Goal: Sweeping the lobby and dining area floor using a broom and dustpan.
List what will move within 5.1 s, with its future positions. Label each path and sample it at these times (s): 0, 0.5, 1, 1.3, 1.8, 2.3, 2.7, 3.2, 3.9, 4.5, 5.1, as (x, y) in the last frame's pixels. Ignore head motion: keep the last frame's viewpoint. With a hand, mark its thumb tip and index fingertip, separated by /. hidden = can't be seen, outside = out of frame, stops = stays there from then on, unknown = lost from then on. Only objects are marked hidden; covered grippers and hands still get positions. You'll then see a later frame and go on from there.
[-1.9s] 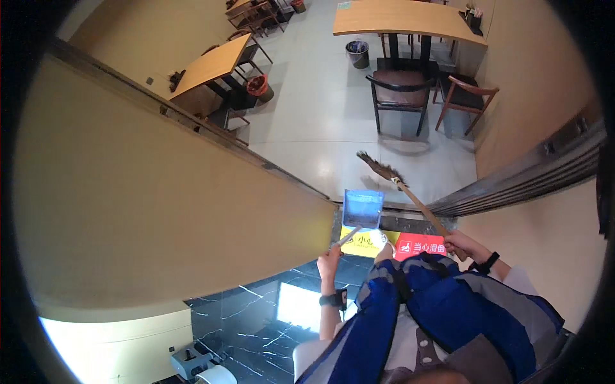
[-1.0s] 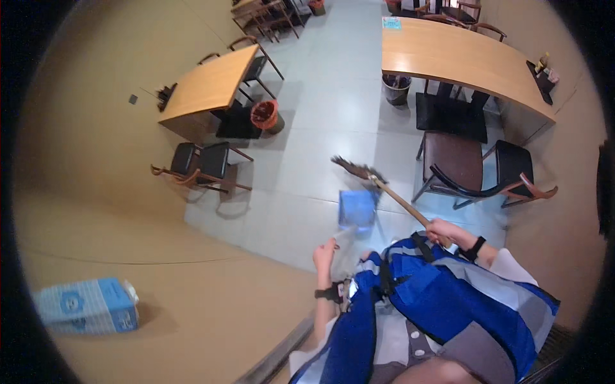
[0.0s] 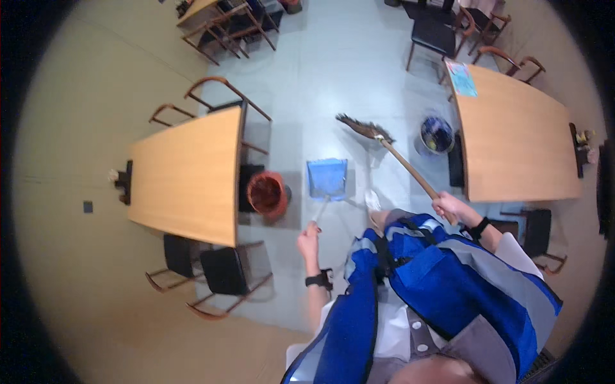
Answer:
brown bristle broom with wooden handle: (396, 154) (348, 79) (349, 55) (349, 58) (336, 78) (335, 50) (326, 43) (291, 23) (298, 50) (382, 189) (429, 148)
blue long-handled dustpan: (327, 180) (289, 109) (285, 83) (285, 71) (278, 72) (268, 74) (268, 75) (258, 94) (403, 171) (495, 202) (510, 209)
left hand: (315, 224)/(317, 232) (280, 150)/(280, 159) (278, 111)/(275, 119) (274, 95)/(271, 104) (271, 95)/(269, 103) (266, 100)/(264, 109) (276, 106)/(276, 117) (314, 109)/(322, 120) (422, 135)/(426, 132) (449, 202)/(447, 192) (460, 183)/(444, 181)
right hand: (433, 206)/(437, 206) (385, 109)/(389, 110) (393, 90)/(395, 87) (412, 88)/(410, 81) (420, 92)/(417, 86) (397, 71)/(397, 68) (376, 57)/(377, 58) (314, 2)/(317, 0) (237, 48)/(253, 43) (319, 256)/(344, 241) (399, 179)/(403, 154)

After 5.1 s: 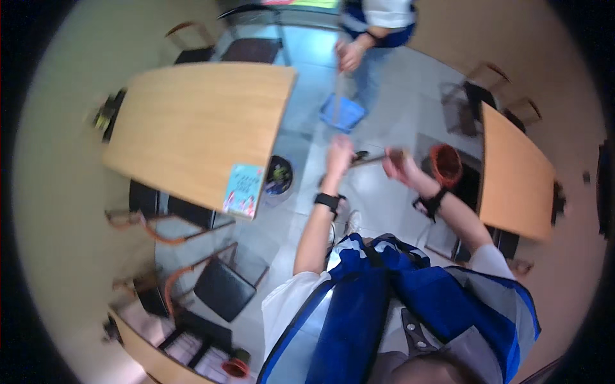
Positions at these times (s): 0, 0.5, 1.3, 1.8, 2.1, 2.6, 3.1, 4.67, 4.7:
brown bristle broom with wooden handle: (369, 159) (333, 197) (367, 175) (397, 122) (392, 64) (359, 5) outside outside outside
left hand: (345, 136)/(348, 142) (361, 191)/(368, 195) (394, 181)/(391, 187) (399, 151)/(398, 151) (392, 89)/(393, 90) (366, 24)/(370, 26) outside outside outside
right hand: (398, 143)/(390, 158) (358, 196)/(356, 197) (399, 191)/(403, 194) (407, 165)/(408, 170) (394, 87)/(397, 90) (372, 18)/(376, 21) outside outside outside

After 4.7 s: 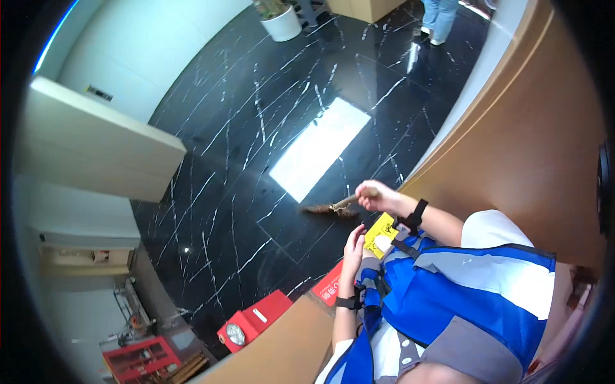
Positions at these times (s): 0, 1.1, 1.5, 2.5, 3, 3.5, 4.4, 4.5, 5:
brown bristle broom with wooden handle: (342, 204) (357, 141) (377, 95) (441, 103) (449, 65) (457, 7) (461, 1) (464, 3) (467, 1)
left hand: (363, 236)/(363, 226) (286, 172)/(294, 172) (299, 91)/(309, 90) outside outside outside outside outside outside
right hand: (361, 188)/(359, 194) (392, 92)/(394, 102) (411, 69)/(411, 81) (457, 98)/(454, 98) (445, 62)/(446, 68) (470, 5)/(467, 8) (471, 3)/(470, 3) (476, 5)/(475, 5) (470, 1)/(469, 1)

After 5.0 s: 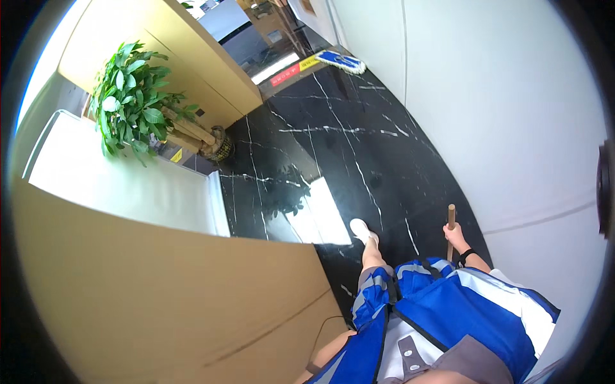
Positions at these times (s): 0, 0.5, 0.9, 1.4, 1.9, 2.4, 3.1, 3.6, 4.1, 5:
brown bristle broom with wooden handle: (451, 246) (398, 131) (340, 86) (326, 73) (329, 58) (306, 38) (295, 27) (285, 28) (266, 25) (225, 40)
left hand: (369, 294)/(372, 293) (321, 227)/(326, 229) (275, 140)/(280, 143) (245, 89)/(250, 92) (244, 60)/(247, 64) (243, 41)/(247, 43) (242, 36)/(246, 36) (247, 35)/(249, 35) (240, 35)/(242, 35) (214, 39)/(216, 38)
right hand: (444, 226)/(448, 232) (406, 109)/(409, 116) (347, 76)/(350, 82) (330, 59)/(331, 61) (327, 57)/(328, 58) (304, 35)/(306, 36) (293, 28)/(293, 28) (284, 29)/(285, 30) (262, 25)/(265, 25) (220, 42)/(221, 42)

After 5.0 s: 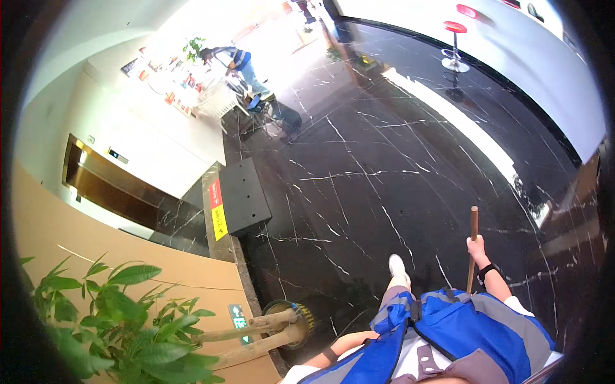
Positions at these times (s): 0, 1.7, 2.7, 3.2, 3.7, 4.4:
brown bristle broom with wooden handle: (472, 261) (338, 84) (290, 68) (272, 67) (265, 64) (253, 62)
left hand: (376, 335)/(382, 338) (238, 57)/(239, 54) unknown
right hand: (471, 238)/(471, 243) (332, 82)/(335, 83) (287, 69)/(289, 68) (270, 68)/(271, 67) (263, 66)/(264, 66) (254, 60)/(254, 60)

